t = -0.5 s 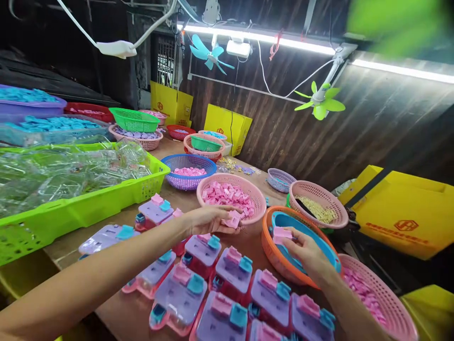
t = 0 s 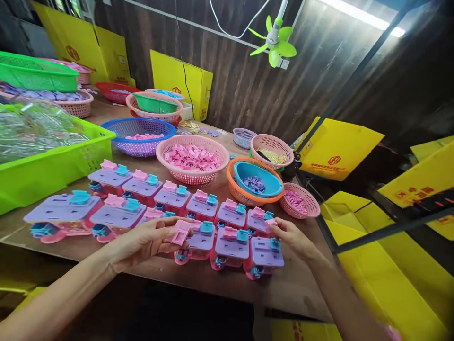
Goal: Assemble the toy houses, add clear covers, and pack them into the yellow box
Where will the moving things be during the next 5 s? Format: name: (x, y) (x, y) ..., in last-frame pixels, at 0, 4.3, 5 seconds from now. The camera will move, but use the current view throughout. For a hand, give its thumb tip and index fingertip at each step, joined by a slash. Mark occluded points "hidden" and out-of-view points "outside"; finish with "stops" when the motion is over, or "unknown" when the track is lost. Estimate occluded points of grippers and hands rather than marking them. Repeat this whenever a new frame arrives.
pink rectangular toy piece: (271, 224) (265, 242) (265, 242)
right hand: (270, 226)/(266, 228) (297, 229)/(294, 226) (326, 227)/(319, 223)

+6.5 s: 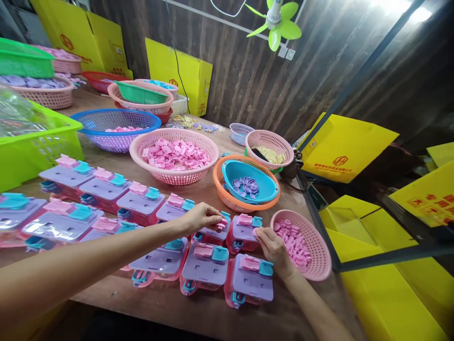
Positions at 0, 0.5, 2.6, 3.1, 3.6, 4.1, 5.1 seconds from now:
round pink toy piece: hidden hidden hidden hidden hidden (210, 228) (179, 220)
round pink toy piece: hidden hidden hidden hidden hidden (171, 217) (109, 212)
left hand: (227, 220)/(227, 223) (216, 218)/(221, 214) unknown
right hand: (258, 237)/(251, 230) (258, 239)/(251, 233) (291, 251)/(289, 248) (298, 234)/(294, 227) (290, 229)/(287, 220) (208, 221)/(205, 216) (182, 226)/(177, 225)

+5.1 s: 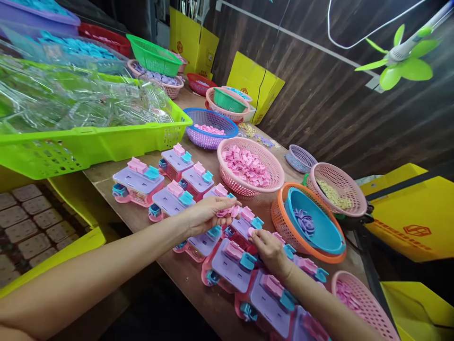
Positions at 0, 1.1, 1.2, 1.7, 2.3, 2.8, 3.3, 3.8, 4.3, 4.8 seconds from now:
round pink toy piece: (226, 211) (195, 181) (193, 183) hidden hidden hidden hidden hidden hidden (215, 185)
left hand: (237, 200)/(242, 206) (204, 171)/(207, 180) (200, 179)/(207, 179) (200, 185)/(202, 182) (198, 184)/(201, 184) (197, 184)/(196, 189) (190, 183)/(194, 189) (205, 204)/(208, 212) (210, 193)/(213, 199) (218, 187)/(221, 184)
right hand: (254, 241)/(248, 236) (222, 210)/(219, 210) (221, 209)/(221, 213) (223, 212)/(220, 209) (226, 213)/(222, 208) (227, 213)/(222, 208) (228, 212)/(222, 210) (228, 224)/(221, 229) (211, 223)/(208, 225) (216, 185)/(212, 184)

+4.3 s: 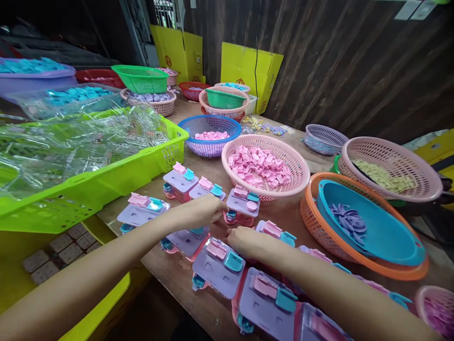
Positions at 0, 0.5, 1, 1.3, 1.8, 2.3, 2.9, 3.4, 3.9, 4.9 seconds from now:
round pink toy piece: hidden (224, 207) (202, 194) (209, 196) (208, 199) (209, 199) (210, 200) (208, 199) (209, 201) (215, 196)
left hand: (221, 214)/(227, 220) (225, 212)/(231, 203) (204, 198)/(209, 198) (207, 198)/(212, 202) (206, 198)/(211, 202) (210, 200)/(210, 205) (200, 206)/(211, 206) (196, 210)/(215, 200) (197, 212)/(216, 203) (286, 243)/(295, 227)
right hand: (231, 245)/(229, 248) (224, 208)/(220, 205) (242, 214)/(237, 212) (236, 201)/(227, 191) (232, 197)/(226, 196) (237, 206)/(236, 204) (240, 207)/(241, 203) (238, 208)/(244, 207) (239, 214)/(242, 215) outside

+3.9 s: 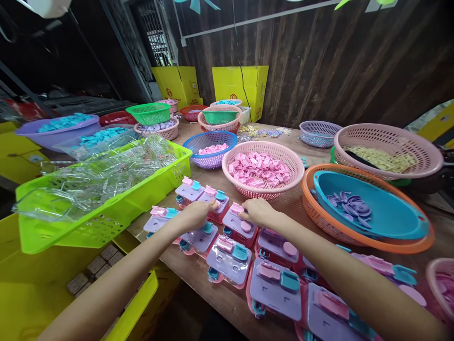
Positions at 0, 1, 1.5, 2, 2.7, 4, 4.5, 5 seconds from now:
left hand: (205, 215)/(221, 205) (284, 230)/(291, 216) outside outside outside outside outside outside
right hand: (241, 212)/(245, 213) outside outside outside outside outside outside outside

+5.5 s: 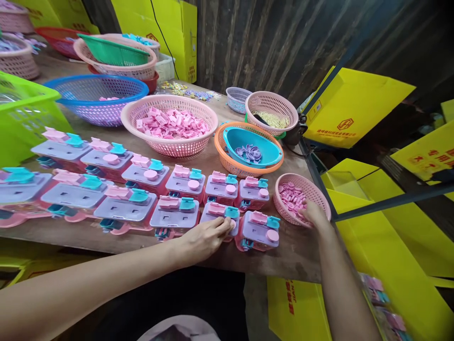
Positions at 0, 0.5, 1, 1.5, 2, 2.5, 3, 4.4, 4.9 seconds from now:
round pink toy piece: hidden (324, 210) (336, 229) (303, 238) (180, 221) (180, 220) (181, 220) hidden (183, 218)
round pink toy piece: hidden hidden hidden hidden (110, 209) (124, 211) (129, 213) hidden hidden
left hand: (220, 233)/(235, 228) (285, 208)/(290, 207) unknown
right hand: (300, 210)/(300, 205) (323, 205)/(323, 202) (339, 227)/(336, 218) (303, 239)/(299, 228) (183, 227)/(175, 219) (184, 229)/(169, 219) (184, 227)/(175, 219) (310, 205)/(310, 206) (306, 208)/(311, 197)

